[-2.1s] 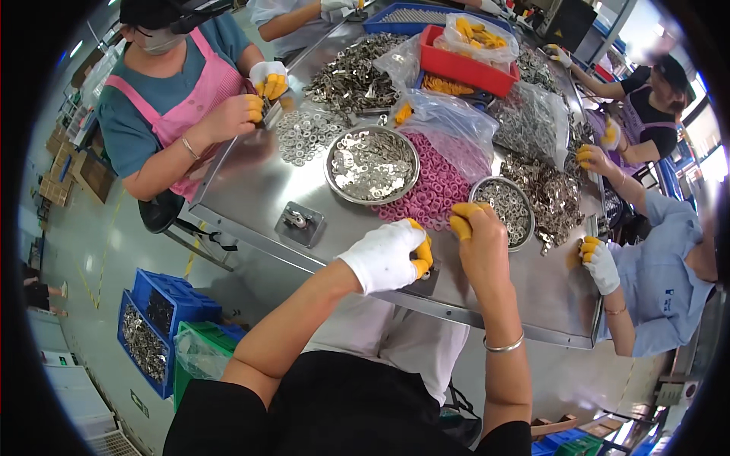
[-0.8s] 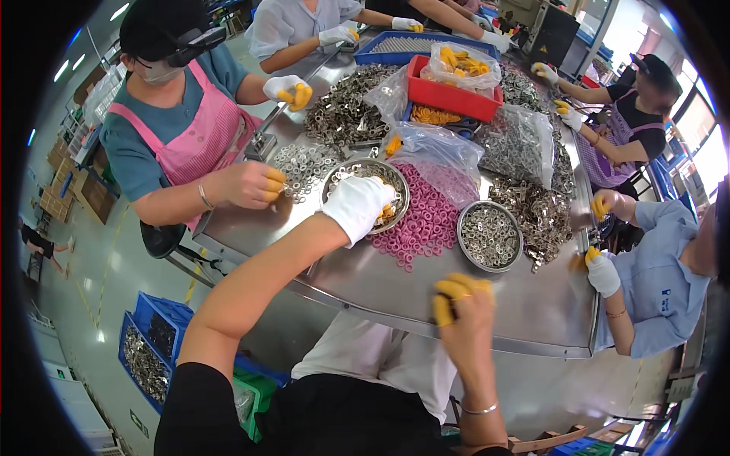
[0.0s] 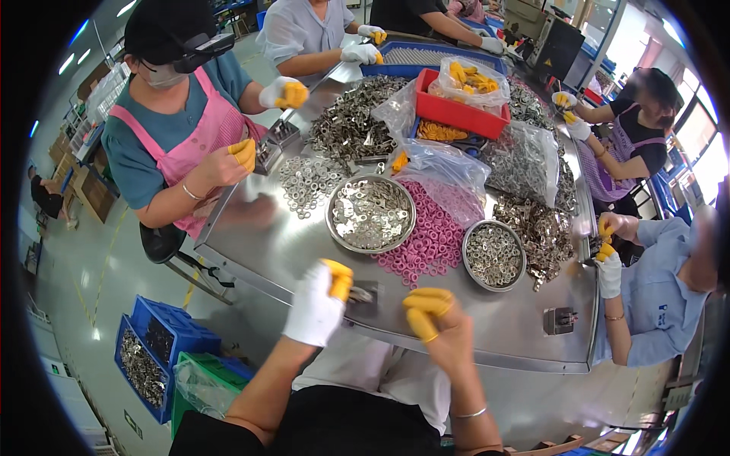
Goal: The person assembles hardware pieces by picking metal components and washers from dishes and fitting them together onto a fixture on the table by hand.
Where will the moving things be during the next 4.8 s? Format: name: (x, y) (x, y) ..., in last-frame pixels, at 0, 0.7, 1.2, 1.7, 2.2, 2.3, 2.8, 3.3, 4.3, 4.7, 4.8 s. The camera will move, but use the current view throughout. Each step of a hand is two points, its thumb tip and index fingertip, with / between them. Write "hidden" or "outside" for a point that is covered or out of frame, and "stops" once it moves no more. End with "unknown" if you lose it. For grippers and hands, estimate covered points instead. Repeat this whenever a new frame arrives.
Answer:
square metal fixture with hardware: (358, 298) (402, 316) (402, 316) (402, 316) (394, 315) (423, 325) (565, 319) (565, 319) (565, 319) hidden hidden
left hand: (345, 284)/(345, 274) (387, 297)/(390, 292) (397, 303)/(403, 297) (397, 302)/(411, 277) (376, 291)/(385, 279) (374, 290)/(381, 278) (380, 299)/(392, 288) (393, 324)/(405, 319) (358, 220)/(359, 213) (358, 214)/(361, 207) (353, 210)/(356, 204)
right hand: (414, 314)/(410, 302) (420, 311)/(426, 277) (437, 288)/(444, 276) (415, 318)/(415, 305) (391, 316)/(396, 293) (409, 319)/(415, 301) (514, 292)/(478, 275) (486, 286)/(496, 274) (509, 266)/(512, 259) (424, 315)/(421, 305) (426, 314)/(422, 302)

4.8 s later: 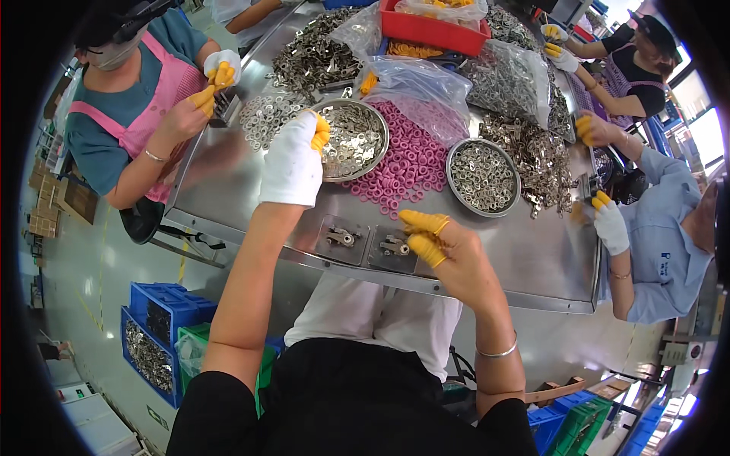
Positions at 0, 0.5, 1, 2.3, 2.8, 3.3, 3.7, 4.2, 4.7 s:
square metal fixture with hardware: (342, 241) (342, 241) (342, 241) (342, 241) (342, 241) (342, 241) (342, 241) (365, 251) (557, 245)
square metal fixture with hardware: hidden hidden hidden (270, 216) (270, 216) (270, 216) (270, 216) (289, 228) (389, 251)
left hand: (321, 141)/(325, 135) (397, 237)/(399, 225) (384, 242)/(393, 228) (328, 141)/(337, 138) (357, 228)/(357, 213) (371, 237)/(376, 225) (381, 245)/(392, 226) (270, 206)/(265, 197) (336, 145)/(339, 137)
right hand: (413, 249)/(407, 235) (438, 222)/(434, 211) (409, 252)/(412, 240) (483, 211)/(484, 196) (391, 249)/(386, 238) (412, 224)/(409, 205) (394, 255)/(394, 239) (384, 251)/(385, 233) (489, 227)/(491, 215)

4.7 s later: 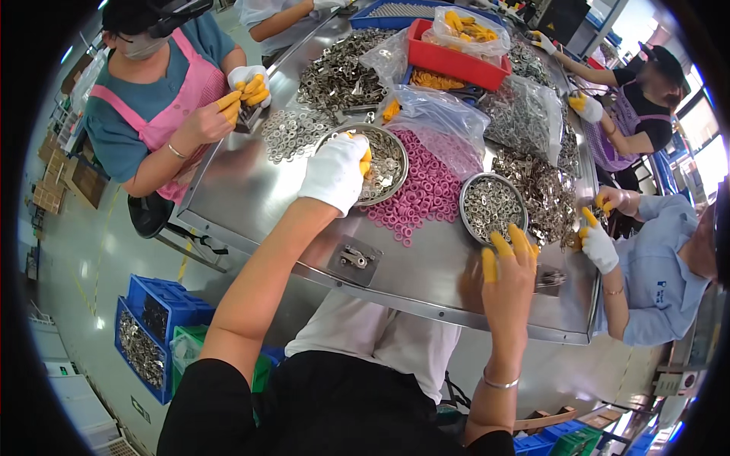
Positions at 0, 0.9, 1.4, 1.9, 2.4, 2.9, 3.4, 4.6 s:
square metal fixture with hardware: (355, 261) (355, 261) (355, 261) (355, 261) (355, 261) (399, 273) (557, 286) hidden
square metal fixture with hardware: hidden hidden (309, 238) (309, 238) (309, 238) (334, 251) (405, 275) (405, 275)
left hand: (358, 168)/(361, 161) (372, 255)/(374, 242) (385, 263)/(391, 250) (386, 270)/(396, 259) (395, 275)/(402, 255) (315, 225)/(309, 217) (347, 182)/(347, 174) (400, 264)/(399, 257)
right hand: (496, 259)/(498, 248) (452, 255)/(451, 246) (430, 281)/(425, 267) (426, 258)/(421, 243) (433, 269)/(437, 257) (394, 276)/(398, 254) (508, 267)/(512, 249) (425, 248)/(427, 229)

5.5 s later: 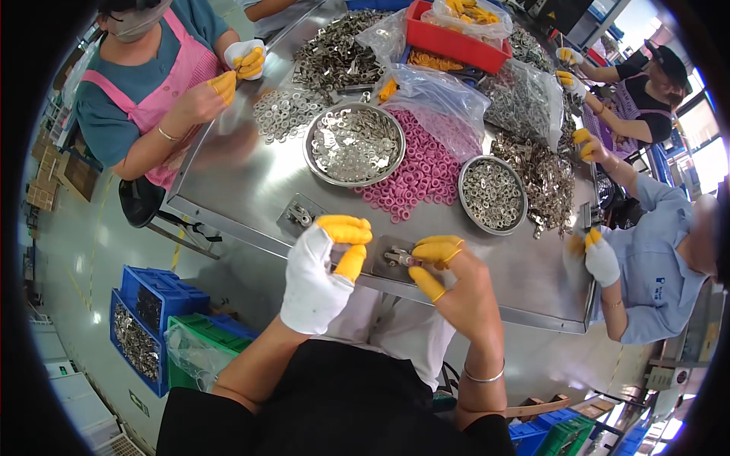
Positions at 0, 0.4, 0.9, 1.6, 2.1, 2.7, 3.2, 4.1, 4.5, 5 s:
square metal fixture with hardware: (396, 259) (393, 259) (396, 260) (563, 276) (563, 276) hidden hidden hidden hidden hidden
square metal fixture with hardware: (301, 215) (313, 227) (337, 241) (337, 241) (337, 241) (337, 241) (337, 241) (382, 263) (551, 276) (571, 269)
left hand: (359, 259)/(365, 239) (292, 215)/(291, 202) (363, 146)/(363, 137) (360, 152)/(360, 145) (348, 227)/(348, 217) (377, 242)/(378, 231) (400, 253)/(399, 241) (381, 249)/(388, 219) (331, 257)/(340, 248) (102, 85)/(177, 53)
right hand: (421, 270)/(420, 254) (419, 273)/(415, 256) (415, 269)/(414, 253) (485, 235)/(488, 223) (473, 230)/(476, 219) (427, 237)/(436, 213) (436, 242)/(444, 229) (388, 261)/(396, 237) (539, 272)/(558, 255) (645, 248)/(616, 230)

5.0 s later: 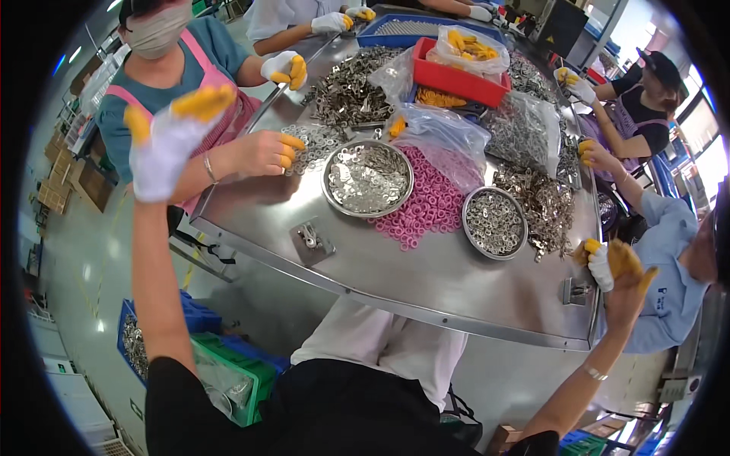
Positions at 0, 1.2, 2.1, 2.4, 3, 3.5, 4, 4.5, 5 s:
square metal fixture with hardware: (311, 242) (311, 242) (317, 252) (315, 245) (402, 283) stops
square metal fixture with hardware: hidden hidden hidden hidden hidden hidden (274, 134) (274, 134) (317, 246)
left hand: (137, 106)/(209, 86) (203, 34)/(244, 36) (333, 258)/(329, 236) (323, 245)/(315, 229) (381, 183)/(381, 176) (380, 268)/(387, 257) (395, 273)/(403, 267) (406, 283)/(418, 271) (308, 234)/(307, 221)
right hand: (648, 264)/(619, 250) (673, 190)/(651, 172) (385, 162)/(385, 95) (417, 213)/(418, 155) (502, 235)/(503, 230) (493, 237)/(492, 230) (424, 271)/(422, 255) (429, 248)/(433, 235) (412, 285)/(412, 273)

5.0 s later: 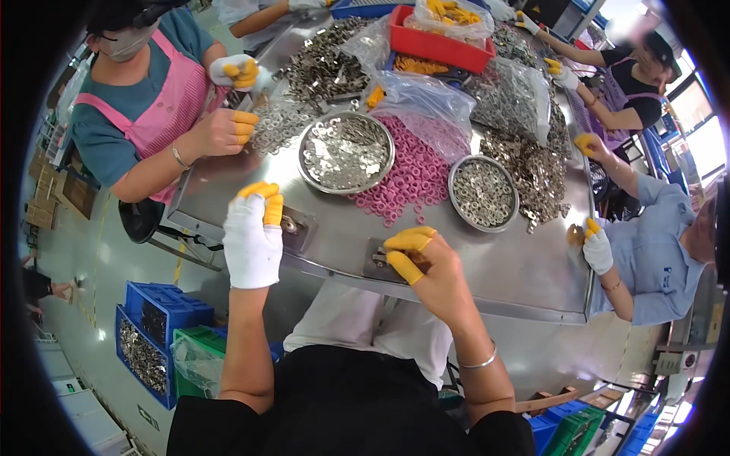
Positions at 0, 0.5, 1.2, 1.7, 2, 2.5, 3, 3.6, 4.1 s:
square metal fixture with hardware: (387, 261) (454, 269) (569, 260) (569, 260) (569, 260) (569, 260) (569, 260) hidden hidden
square metal fixture with hardware: (293, 228) (400, 265) (400, 265) (400, 265) (400, 265) (400, 265) (400, 265) (400, 265) (538, 261)
left hand: (286, 216)/(284, 202) (346, 156)/(344, 150) (357, 243)/(362, 227) (377, 251)/(382, 233) (381, 254)/(386, 240) (399, 261)/(405, 245) (373, 252)/(378, 225) (315, 223)/(320, 210) (336, 182)/(335, 176)
right hand: (396, 262)/(396, 249) (446, 259)/(450, 243) (492, 221)/(493, 214) (408, 264)/(406, 254) (416, 251)/(412, 240) (421, 263)/(415, 249) (422, 240)/(414, 233) (412, 265)/(411, 249) (489, 253)/(492, 236)

